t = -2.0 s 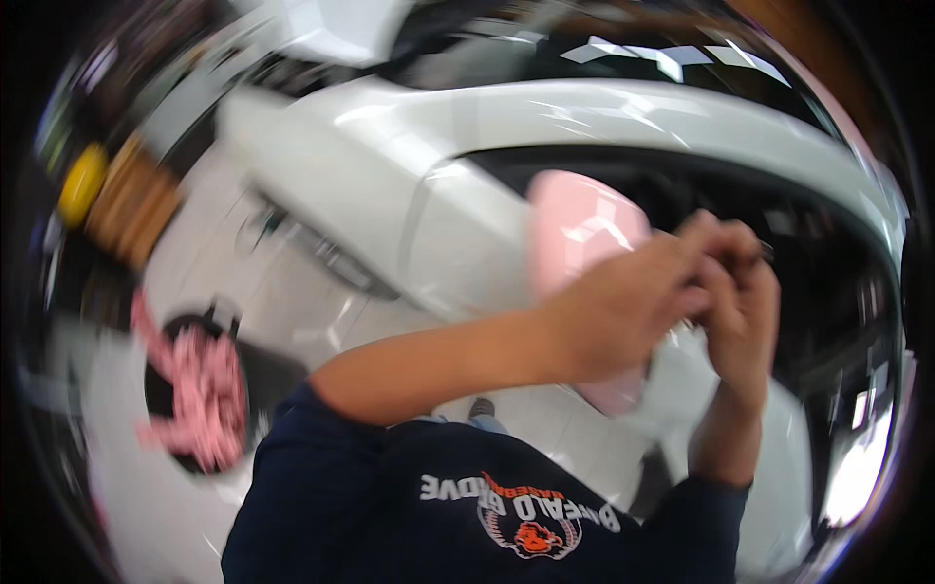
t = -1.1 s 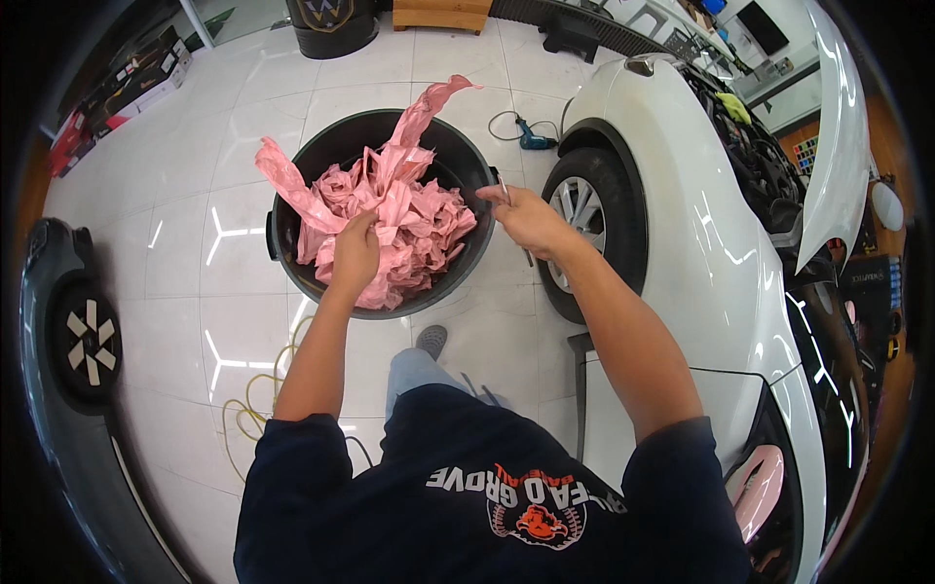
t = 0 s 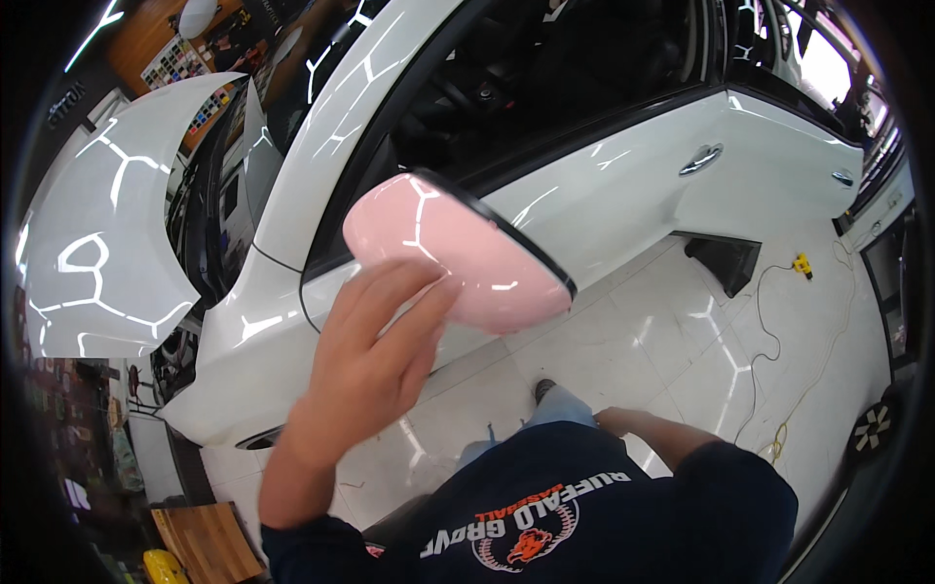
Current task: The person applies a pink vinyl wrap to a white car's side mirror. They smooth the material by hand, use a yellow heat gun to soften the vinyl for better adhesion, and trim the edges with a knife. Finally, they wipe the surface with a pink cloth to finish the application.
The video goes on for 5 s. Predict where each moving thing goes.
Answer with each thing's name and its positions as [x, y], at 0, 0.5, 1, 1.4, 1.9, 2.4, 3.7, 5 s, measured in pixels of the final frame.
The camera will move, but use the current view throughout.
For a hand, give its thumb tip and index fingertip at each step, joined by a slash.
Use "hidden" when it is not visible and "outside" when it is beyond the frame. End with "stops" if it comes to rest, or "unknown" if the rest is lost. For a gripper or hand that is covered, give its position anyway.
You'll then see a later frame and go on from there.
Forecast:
left hand: [427, 325]/[448, 289] [476, 259]/[486, 237] [515, 245]/[522, 226] [473, 233]/[486, 221] [444, 265]/[475, 246] [437, 268]/[453, 248] [304, 125]/[305, 121] [386, 213]/[398, 204]
right hand: [606, 432]/[598, 427] [587, 417]/[585, 410] [654, 285]/[655, 271] [502, 276]/[508, 242] [486, 298]/[500, 275] [476, 313]/[489, 270] [502, 309]/[499, 270] [503, 321]/[495, 277]

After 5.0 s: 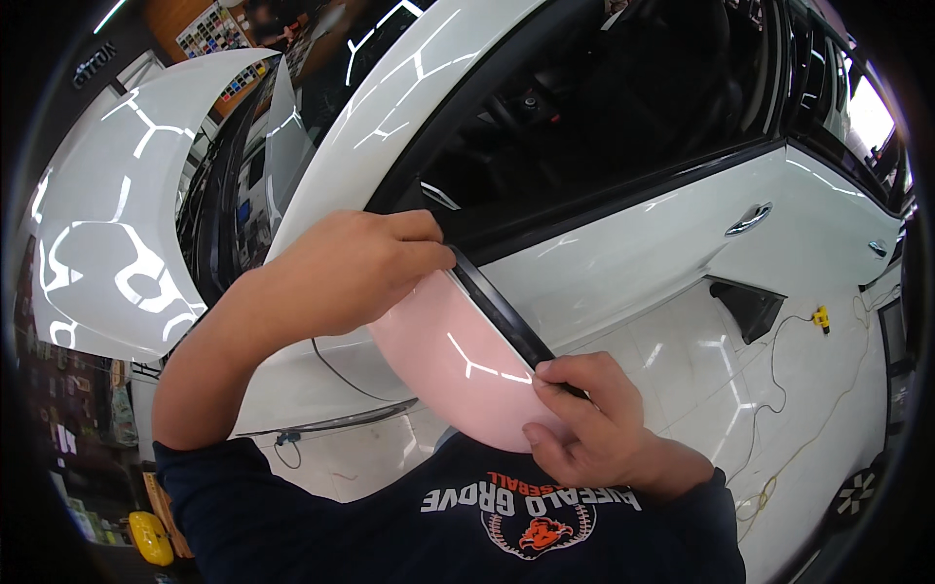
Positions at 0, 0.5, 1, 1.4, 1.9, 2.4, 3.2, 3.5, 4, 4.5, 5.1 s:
thin pink vinyl strip: hidden hidden hidden hidden hidden hidden hidden hidden [444, 290] [443, 302] [442, 315]
left hand: [418, 275]/[434, 263] [419, 268]/[423, 269] [443, 272]/[443, 259] [431, 248]/[442, 241] [429, 283]/[441, 281] [419, 294]/[427, 284] [411, 289]/[441, 292] [414, 297]/[436, 292] [412, 282]/[448, 273] [419, 308]/[439, 298] [412, 308]/[433, 298]
right hand: [534, 422]/[538, 386] [543, 422]/[534, 375] [498, 396]/[518, 339] [490, 400]/[513, 347] [484, 406]/[507, 357] [487, 417]/[500, 358] [493, 412]/[513, 370] [491, 427]/[512, 379] [497, 420]/[518, 375] [499, 420]/[525, 375] [503, 421]/[527, 374]

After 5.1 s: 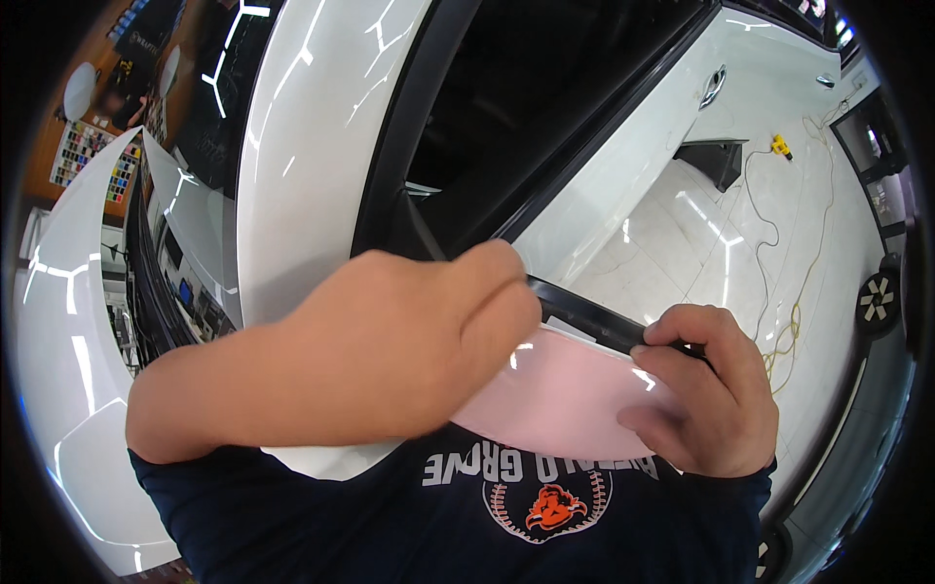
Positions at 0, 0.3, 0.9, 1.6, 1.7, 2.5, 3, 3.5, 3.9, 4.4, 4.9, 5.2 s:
thin pink vinyl strip: [513, 340] [517, 350] [524, 311] [537, 273] [540, 286] [394, 299] hidden hidden hidden hidden hidden hidden
left hand: [466, 348]/[492, 325] [477, 377]/[495, 360] [479, 328]/[498, 294] [492, 289]/[510, 265] [496, 288]/[516, 269] [368, 329]/[380, 305] [440, 330]/[472, 302] [471, 326]/[495, 312] [473, 335]/[494, 322] [474, 330]/[496, 305] [472, 335]/[495, 309] [474, 347]/[497, 319]
right hand: [627, 412]/[646, 360] [624, 419]/[645, 365] [636, 400]/[639, 337] [529, 432]/[560, 358] [523, 419]/[561, 339] [538, 331]/[518, 253] [583, 354]/[543, 322] [597, 376]/[552, 315] [588, 371]/[550, 319] [599, 327]/[558, 291] [595, 358]/[560, 302] [590, 368]/[557, 308]

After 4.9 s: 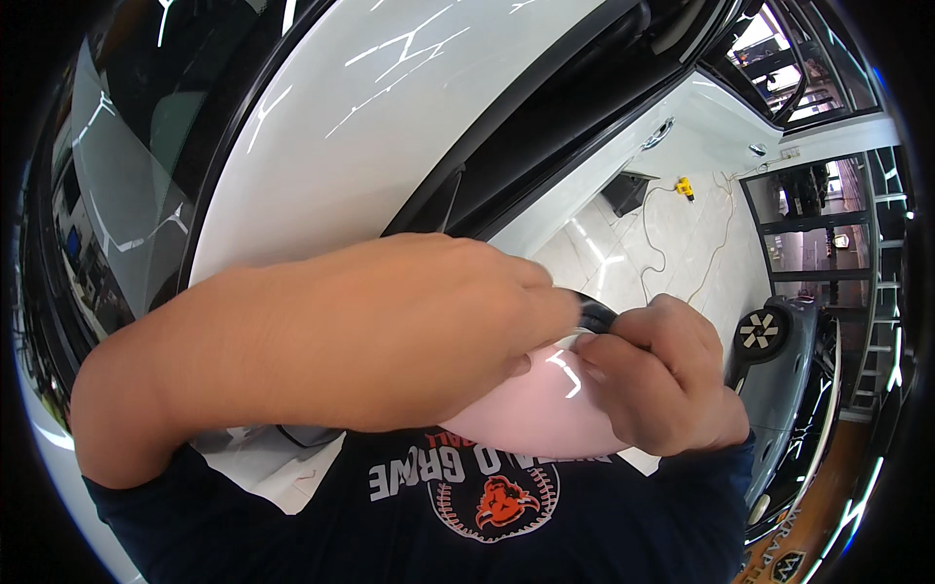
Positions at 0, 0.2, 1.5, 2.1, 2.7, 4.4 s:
left hand: [510, 365]/[528, 339] [498, 373]/[518, 345] [525, 379]/[528, 348] [529, 401]/[526, 366] [524, 391]/[512, 361] [483, 376]/[470, 351]
right hand: [595, 380]/[589, 337] [593, 388]/[588, 342] [597, 391]/[592, 349] [590, 391]/[579, 379] [580, 383]/[574, 373] [537, 394]/[520, 369]

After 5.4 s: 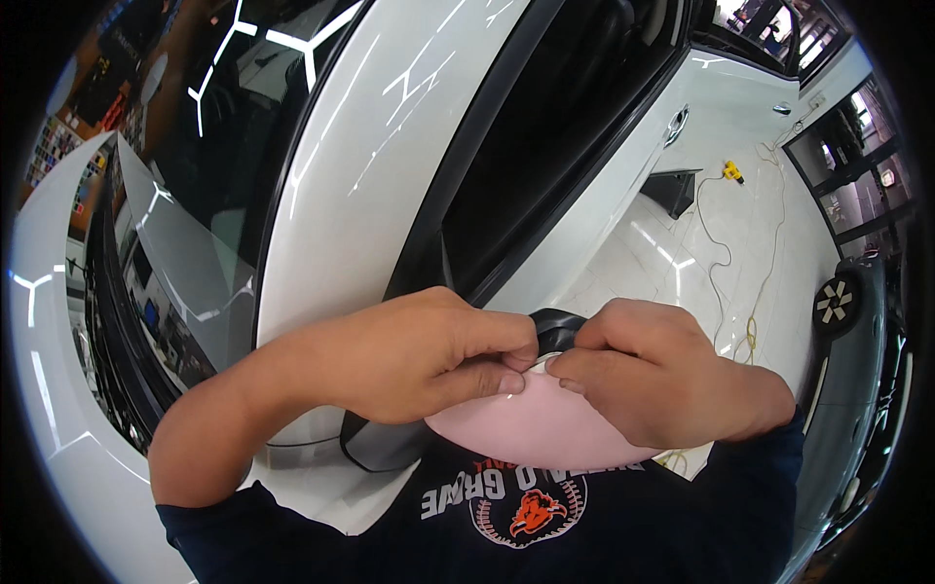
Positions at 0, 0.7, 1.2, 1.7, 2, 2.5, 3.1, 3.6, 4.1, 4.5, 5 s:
left hand: [511, 393]/[510, 372] [514, 371]/[528, 351] [518, 349]/[521, 336] [516, 354]/[529, 339] [506, 357]/[527, 341] [492, 359]/[517, 348] [476, 324]/[464, 314] [425, 575]/[428, 571] outside outside [434, 530]/[425, 523]
right hand: [581, 390]/[563, 373] [592, 387]/[575, 354] [590, 385]/[571, 355] [590, 381]/[573, 355] [590, 381]/[572, 355] [588, 380]/[570, 357] [569, 327]/[548, 308] [543, 265]/[494, 242] [488, 69]/[467, 57] [544, 114]/[512, 89] [555, 262]/[532, 258]

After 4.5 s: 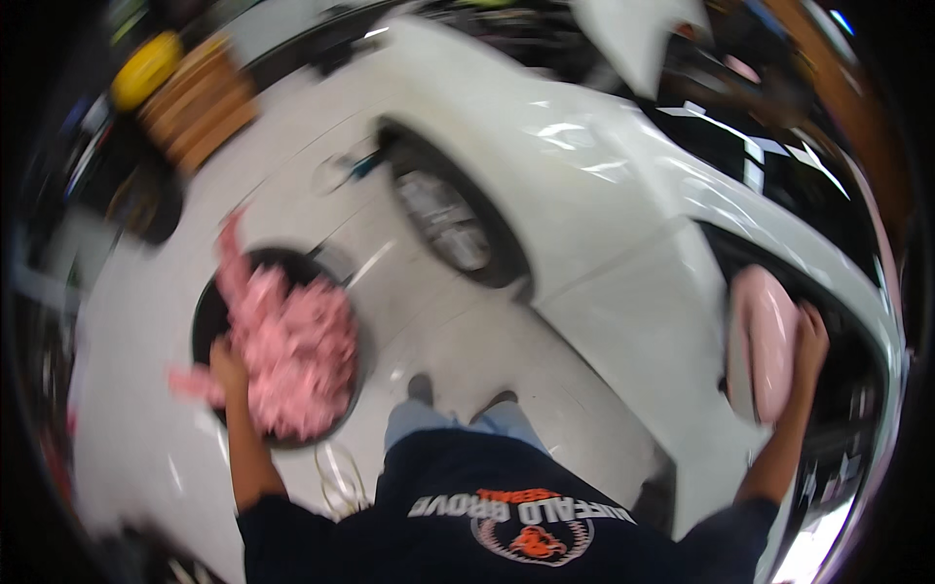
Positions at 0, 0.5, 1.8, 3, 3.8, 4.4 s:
left hand: [236, 340]/[233, 340] [680, 267]/[680, 262] [772, 301]/[778, 311] [765, 304]/[773, 317] [764, 306]/[773, 318] [758, 298]/[769, 299]
right hand: [802, 315]/[802, 306] [792, 313]/[788, 307] [781, 339]/[790, 327] [779, 344]/[789, 332] [778, 343]/[787, 331] [797, 337]/[797, 326]

